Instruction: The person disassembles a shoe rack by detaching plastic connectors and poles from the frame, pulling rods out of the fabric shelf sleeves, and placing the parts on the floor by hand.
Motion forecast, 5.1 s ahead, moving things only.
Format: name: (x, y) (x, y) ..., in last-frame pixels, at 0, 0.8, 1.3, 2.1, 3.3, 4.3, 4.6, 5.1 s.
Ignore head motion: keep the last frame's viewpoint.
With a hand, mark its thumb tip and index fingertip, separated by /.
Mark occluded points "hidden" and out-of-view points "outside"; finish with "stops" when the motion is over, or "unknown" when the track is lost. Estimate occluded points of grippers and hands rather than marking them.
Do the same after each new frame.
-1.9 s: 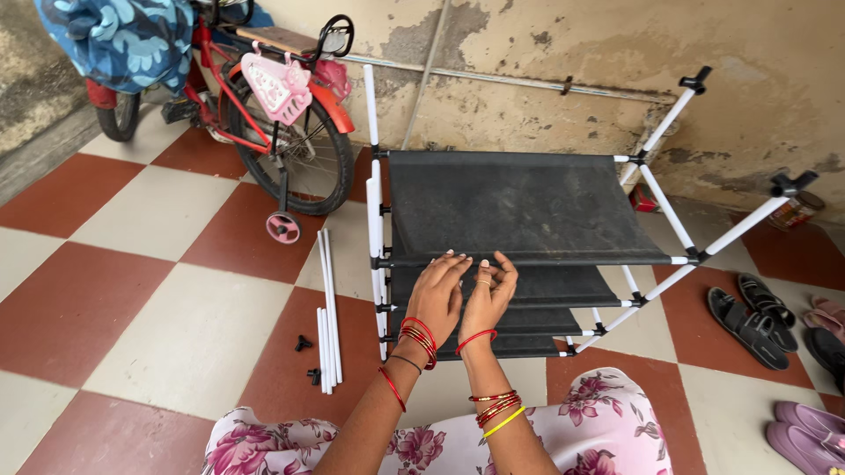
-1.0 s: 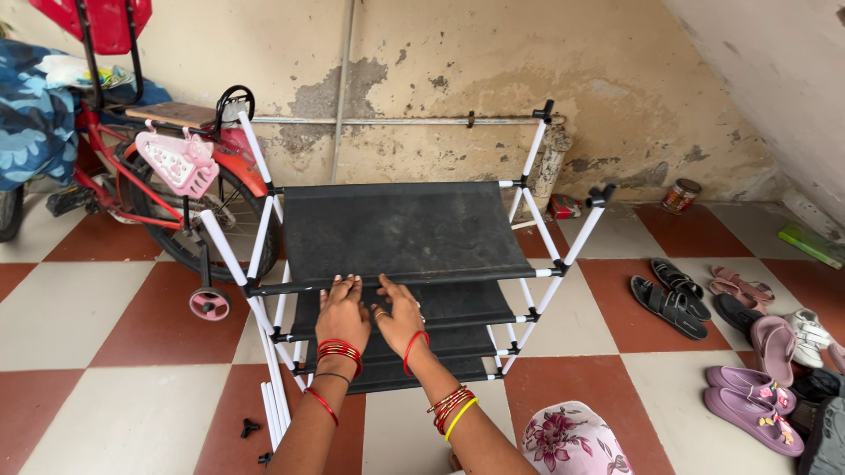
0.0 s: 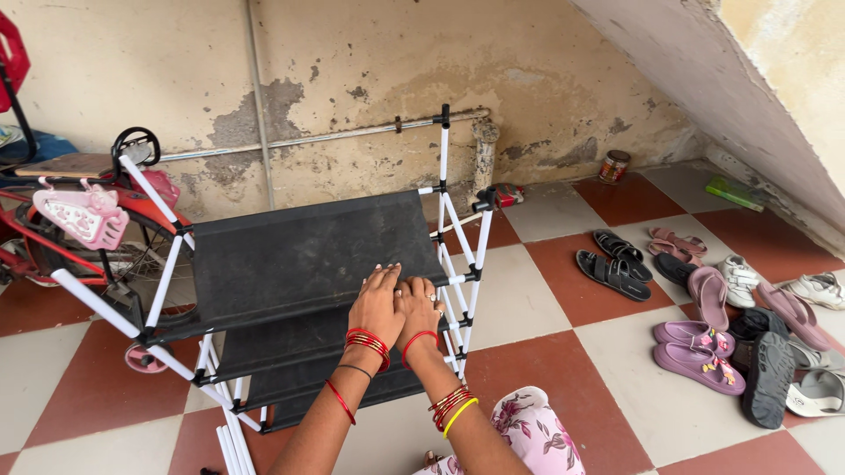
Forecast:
black plastic corner connector: (486, 199) (486, 199) (477, 211) (474, 222) (485, 215) (484, 215) (485, 226) (482, 219)
left hand: (394, 294)/(397, 265) (471, 230)/(464, 202) (460, 206)/(477, 197) (466, 216)/(477, 207) (481, 203)/(487, 198) (471, 215)/(481, 205) (488, 213)/(471, 215) (492, 215)/(470, 207)
right hand: (393, 308)/(399, 287) (479, 233)/(479, 225) (476, 231)/(463, 217) (448, 249)/(470, 222) (454, 251)/(479, 214) (454, 249)/(473, 224) stops

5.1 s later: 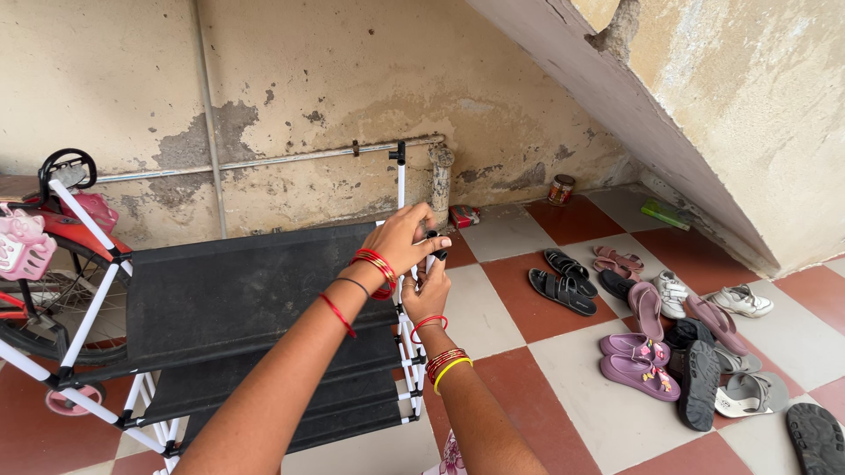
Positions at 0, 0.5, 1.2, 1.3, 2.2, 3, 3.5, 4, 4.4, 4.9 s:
black plastic corner connector: (437, 247) (435, 245) (427, 240) (428, 240) (432, 245) (435, 228) (411, 222) (394, 257) (389, 279) (387, 278)
left hand: (448, 242)/(427, 232) (431, 243)/(436, 232) (447, 242)/(419, 236) (445, 247)/(431, 223) (443, 242)/(420, 242) (433, 224)/(435, 217) (404, 212)/(413, 215) (381, 251)/(395, 252) (379, 278)/(388, 271) (378, 281)/(385, 271)
right hand: (410, 271)/(427, 249) (412, 274)/(428, 248) (408, 275)/(428, 253) (409, 274)/(433, 247) (410, 275)/(433, 249) (411, 276)/(423, 258) (424, 263)/(422, 265) (421, 188)/(419, 197) (420, 161)/(429, 159) (404, 143)/(421, 145)

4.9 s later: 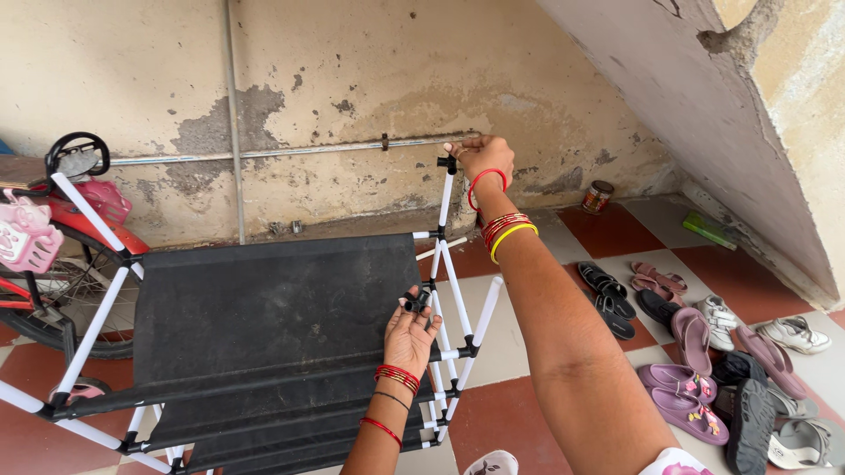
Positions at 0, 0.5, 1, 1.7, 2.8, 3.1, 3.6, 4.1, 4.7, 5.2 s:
black plastic corner connector: (417, 300) (417, 304) (415, 309) (419, 303) (419, 302) (414, 300) (384, 280) (299, 295) (203, 375) (154, 434)
black plastic corner connector: (448, 162) (445, 158) (449, 158) (453, 160) (445, 136) (444, 133) (410, 140) (323, 264) (215, 393) (157, 458)
left hand: (408, 302)/(415, 291) (410, 303)/(420, 293) (416, 313)/(419, 292) (418, 306)/(425, 293) (414, 305)/(423, 293) (409, 300)/(421, 291) (372, 281)/(394, 281) (306, 295)/(317, 284) (210, 373)/(232, 344) (165, 433)/(202, 397)
right hand: (447, 147)/(465, 149) (445, 154)/(459, 154) (450, 156)/(449, 150) (446, 153)/(460, 145) (451, 129)/(461, 124) (450, 127)/(460, 122) (414, 128)/(425, 124) (347, 263)/(352, 252) (246, 383)/(257, 373) (207, 443)/(211, 427)

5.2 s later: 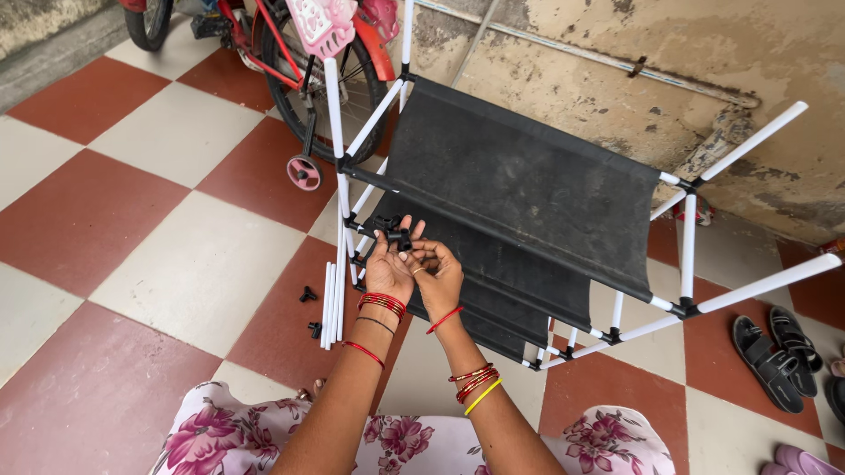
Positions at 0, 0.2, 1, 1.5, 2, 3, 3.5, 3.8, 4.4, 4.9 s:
black plastic corner connector: (385, 224) (367, 238) (327, 283) (313, 317) (312, 318) (293, 325) stops
black plastic corner connector: (400, 239) (378, 267) (331, 298) (316, 319) (315, 317) (327, 302) hidden hidden hidden hidden
left hand: (377, 231)/(407, 221) (365, 245)/(380, 238) (330, 298)/(324, 284) (300, 326)/(313, 321) (304, 322)/(310, 324) (305, 332)/(312, 331) (320, 284)/(322, 278) (330, 241)/(333, 230) (368, 196)/(345, 165) (382, 211)/(371, 202)
right hand: (405, 256)/(411, 245) (404, 266)/(406, 257) (376, 319)/(375, 317) (359, 323)/(355, 327) (337, 322)/(332, 325) (347, 322)/(339, 323) (354, 285)/(347, 281) (360, 251)/(352, 243) (391, 215)/(409, 188) (421, 223)/(435, 212)

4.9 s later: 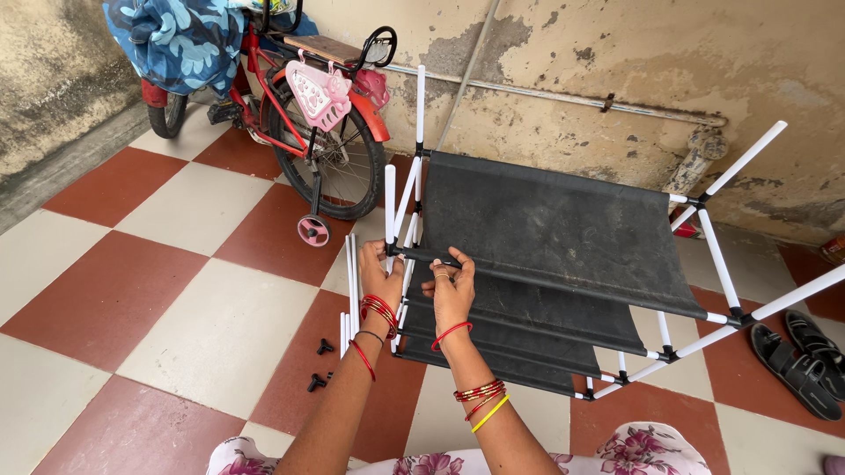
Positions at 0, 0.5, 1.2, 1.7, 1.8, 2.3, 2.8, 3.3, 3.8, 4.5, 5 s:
short white plastic pole: (389, 203) (399, 214) (403, 219) (401, 217) (404, 214) (407, 213) (411, 216) (407, 213) (408, 215) stops
left hand: (399, 256)/(388, 249) (404, 257)/(394, 253) (407, 263)/(398, 260) (392, 253)/(393, 253) (396, 248)/(396, 255) (401, 257)/(396, 250) (411, 267)/(401, 264) (400, 249)/(397, 251) (404, 266)/(397, 257) stops
right hand: (437, 263)/(448, 251) (401, 233)/(412, 217) (392, 221)/(405, 216) (375, 226)/(396, 211) (357, 230)/(398, 213) (367, 213)/(399, 227) (380, 208)/(406, 233) (359, 223)/(397, 218) (374, 207)/(396, 233) (386, 238)/(404, 236) (392, 240)/(393, 232)

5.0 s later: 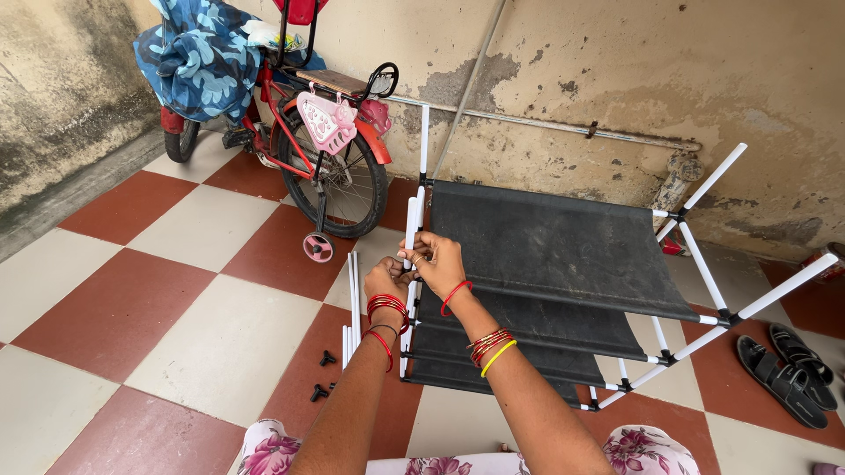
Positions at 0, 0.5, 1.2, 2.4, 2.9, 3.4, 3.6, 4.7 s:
short white plastic pole: (411, 232) (411, 231) (408, 230) (410, 232) (413, 228) (417, 218) (401, 218) (348, 305)
left hand: (409, 276)/(403, 270) (407, 275)/(403, 266) (407, 276)/(404, 271) (404, 276)/(401, 268) (412, 274)/(406, 270) (416, 272)/(405, 263) (396, 271)/(390, 255) (353, 345)/(349, 341)
right hand: (402, 251)/(403, 243) (396, 252)/(413, 248) (404, 255)/(397, 238) (390, 263)/(411, 249) (406, 255)/(405, 246) (407, 246)/(403, 233) (389, 251)/(392, 237) (363, 339)/(361, 326)

